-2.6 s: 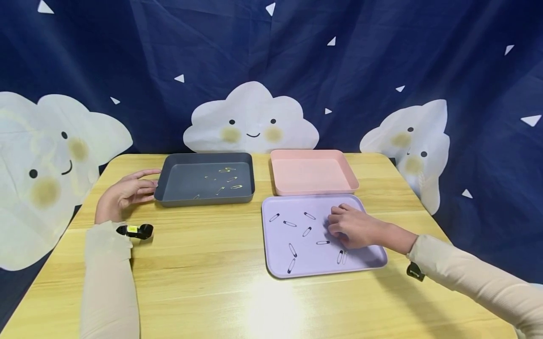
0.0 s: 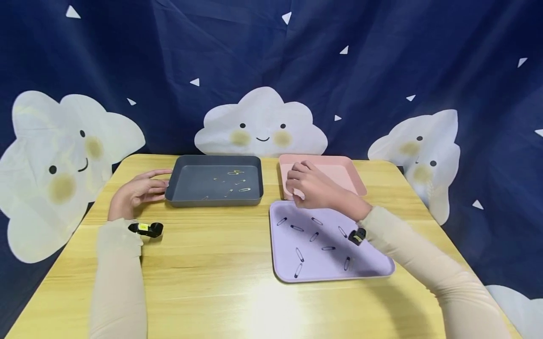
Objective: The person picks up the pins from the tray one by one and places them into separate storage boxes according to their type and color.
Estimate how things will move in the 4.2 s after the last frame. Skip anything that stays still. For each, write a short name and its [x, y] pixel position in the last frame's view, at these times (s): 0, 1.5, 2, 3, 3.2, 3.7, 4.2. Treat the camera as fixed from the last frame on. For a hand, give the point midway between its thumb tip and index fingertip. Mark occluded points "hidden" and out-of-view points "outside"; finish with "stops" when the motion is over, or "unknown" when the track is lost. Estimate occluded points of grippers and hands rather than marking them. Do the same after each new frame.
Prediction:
small gold safety pin: [290, 193] [214, 175] [216, 179] [217, 182] [213, 182] stops
right hand: [293, 194] [212, 170] [214, 175] [219, 173] [223, 168] [254, 168] [299, 188]

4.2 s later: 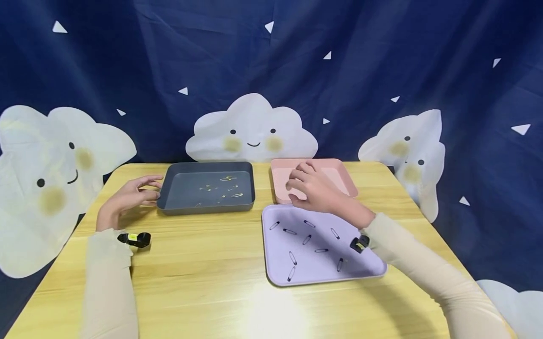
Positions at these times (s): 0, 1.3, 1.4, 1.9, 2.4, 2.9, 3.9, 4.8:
small gold safety pin: [344, 265] [344, 265] [344, 265] [344, 265] [344, 265] [343, 260] [340, 255] [334, 246]
right hand: [288, 191] [326, 210] [327, 213] [340, 244] [351, 259] [350, 260] [346, 256] [338, 247]

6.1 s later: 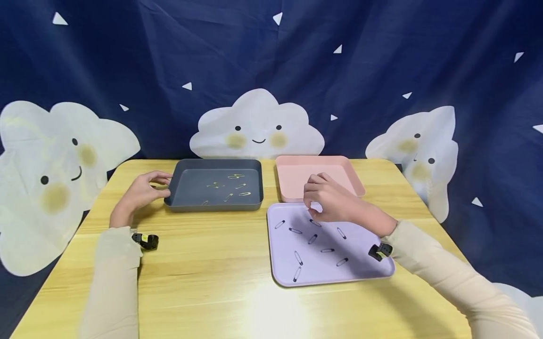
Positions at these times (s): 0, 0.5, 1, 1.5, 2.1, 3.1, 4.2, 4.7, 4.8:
small gold safety pin: [308, 209] [278, 189] [242, 170] [214, 164] [199, 172] [196, 183] [204, 184] stops
right hand: [310, 210] [279, 186] [242, 167] [214, 161] [199, 170] [194, 183] [227, 166] [293, 152] [307, 152]

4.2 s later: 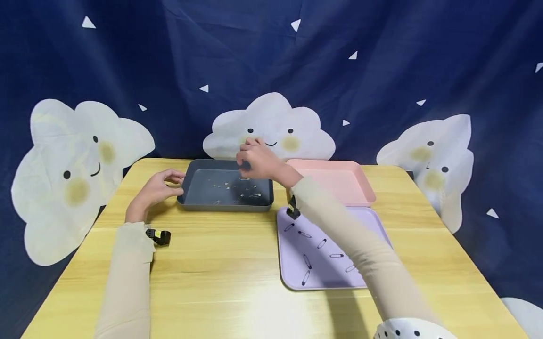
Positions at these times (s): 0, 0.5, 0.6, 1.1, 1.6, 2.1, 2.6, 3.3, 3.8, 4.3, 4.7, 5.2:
left hand: [181, 183] [182, 184] [182, 184] [185, 181] [247, 163] [305, 202] [304, 226] [302, 231] stops
right hand: [240, 167] [305, 155] [320, 156] [363, 169] [373, 181] [370, 184] stops

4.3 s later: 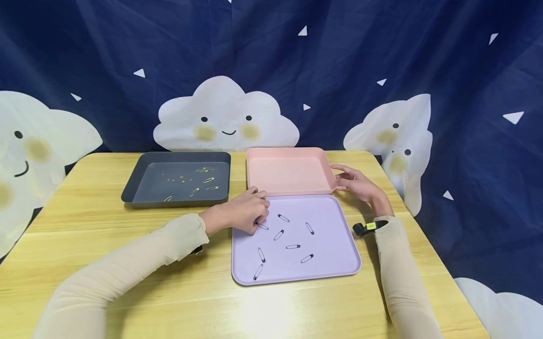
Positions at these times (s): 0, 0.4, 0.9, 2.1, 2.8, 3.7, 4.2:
black safety pin: [262, 226] [262, 226] [262, 226] [263, 223] [268, 180] [274, 164] [273, 168]
left hand: [253, 226] [253, 227] [253, 228] [253, 224] [258, 182] [265, 164] [264, 170]

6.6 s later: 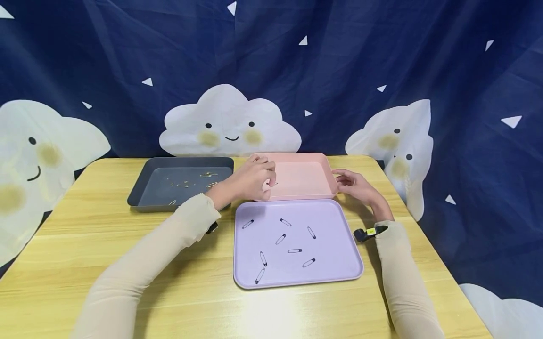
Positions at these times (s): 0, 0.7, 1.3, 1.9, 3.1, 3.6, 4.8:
black safety pin: [285, 222] [285, 222] [285, 222] [286, 222] [286, 222] [287, 221] [286, 202]
left hand: [267, 188] [276, 216] [282, 221] [280, 221] [280, 222] [278, 222] [279, 200]

